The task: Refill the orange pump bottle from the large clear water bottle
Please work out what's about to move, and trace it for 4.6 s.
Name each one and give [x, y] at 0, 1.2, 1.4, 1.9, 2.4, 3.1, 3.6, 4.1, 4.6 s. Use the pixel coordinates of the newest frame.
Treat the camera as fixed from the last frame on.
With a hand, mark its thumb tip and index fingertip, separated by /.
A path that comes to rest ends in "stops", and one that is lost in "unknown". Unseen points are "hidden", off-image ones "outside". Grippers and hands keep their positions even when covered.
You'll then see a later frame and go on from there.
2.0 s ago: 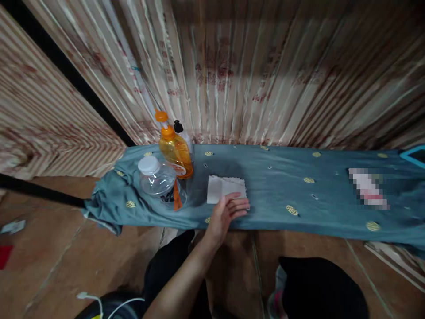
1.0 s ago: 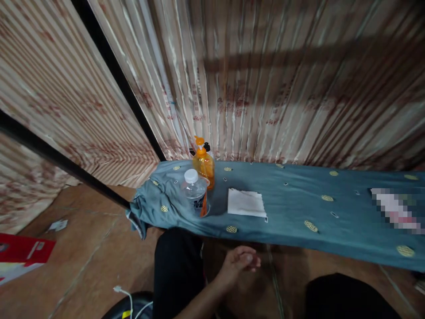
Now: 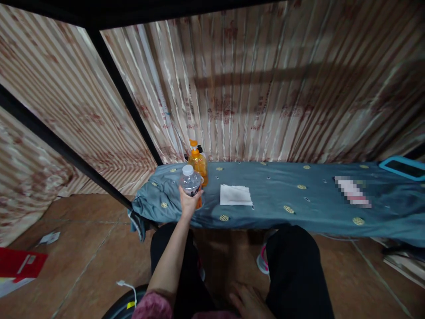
large clear water bottle: [191, 187] [197, 188] [197, 187] [197, 188] [197, 186] stops
left hand: [203, 190]/[183, 180] [206, 192]/[194, 182] stops

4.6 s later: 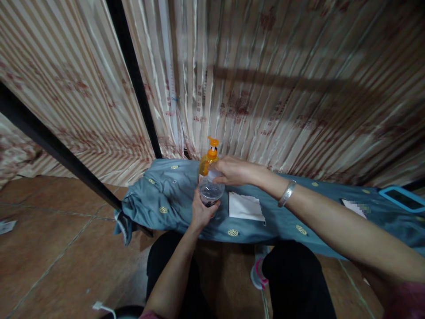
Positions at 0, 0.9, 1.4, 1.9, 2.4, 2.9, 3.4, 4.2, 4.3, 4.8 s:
white bottle cap: [212, 175] [213, 173] [244, 188] [279, 209] [283, 209] [285, 209] [285, 209] hidden hidden hidden
orange translucent bottle: [207, 165] [207, 165] [207, 165] [207, 165] [207, 165] [207, 165] [209, 165] [242, 182] [245, 186] [249, 187]
orange pump head with tube: [213, 148] [213, 148] [213, 148] [213, 148] [213, 148] [213, 148] [213, 148] [255, 154] [258, 158] [261, 166]
left hand: [219, 201]/[204, 185] [218, 201]/[204, 184] [218, 201]/[203, 184] [218, 200]/[201, 185] [218, 202]/[196, 185] [217, 204]/[199, 187] [217, 204]/[202, 189] [217, 212]/[195, 193] [213, 221]/[196, 205] [252, 202]/[232, 178]
right hand: [212, 183]/[212, 176] [211, 182]/[209, 175] [235, 193]/[234, 186] [270, 206]/[272, 201] [277, 206]/[282, 202] [236, 176]/[238, 168] [205, 156]/[208, 152] [244, 161]/[246, 158] [247, 165]/[249, 160] [251, 173]/[251, 167]

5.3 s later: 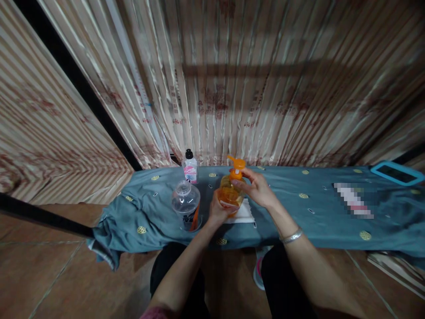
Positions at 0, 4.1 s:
orange pump head with tube: [238, 170] [255, 149]
right hand: [231, 180]/[230, 173] [245, 159]/[246, 151]

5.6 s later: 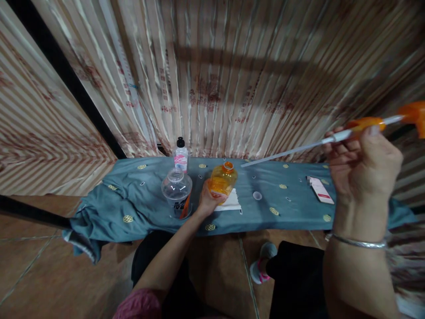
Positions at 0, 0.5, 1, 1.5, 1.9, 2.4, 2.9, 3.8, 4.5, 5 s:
large clear water bottle: [178, 194] [178, 194] [178, 194] [178, 194] [178, 194] [178, 194] [189, 206] [216, 236] [249, 240] [261, 221]
orange pump head with tube: [369, 127] [280, 201] [267, 196] [266, 196] [268, 193] stops
left hand: [226, 197]/[215, 182] [226, 196]/[215, 183] [226, 196]/[214, 182] [225, 197]/[213, 179] [223, 207]/[207, 183] [198, 242]/[195, 234] unknown
right hand: [366, 125]/[352, 128] [278, 197]/[274, 197] [264, 194]/[266, 193] [268, 201]/[273, 198] [273, 225]/[277, 220] [237, 248]/[238, 241] [210, 282]/[213, 284] [229, 247]/[213, 246] [258, 249]/[237, 248] [275, 237]/[255, 231]

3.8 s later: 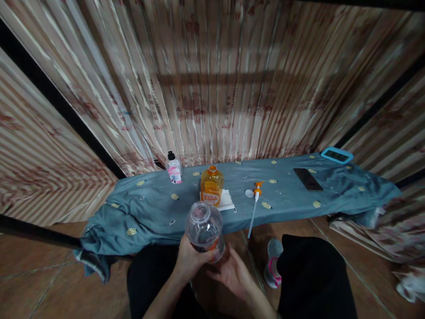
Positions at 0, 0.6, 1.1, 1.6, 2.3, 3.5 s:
large clear water bottle: [205, 232] [237, 233] [247, 215] [239, 210] [242, 208] [247, 209]
left hand: [218, 249]/[206, 229] [203, 217]/[196, 192] [216, 191]/[207, 173] [219, 192]/[209, 179] [218, 192]/[207, 177] [218, 194]/[209, 180]
right hand: [224, 244]/[210, 246] [247, 240]/[230, 243] [260, 226]/[244, 225] [254, 221]/[243, 222] [257, 220]/[246, 220] [264, 221]/[257, 221]

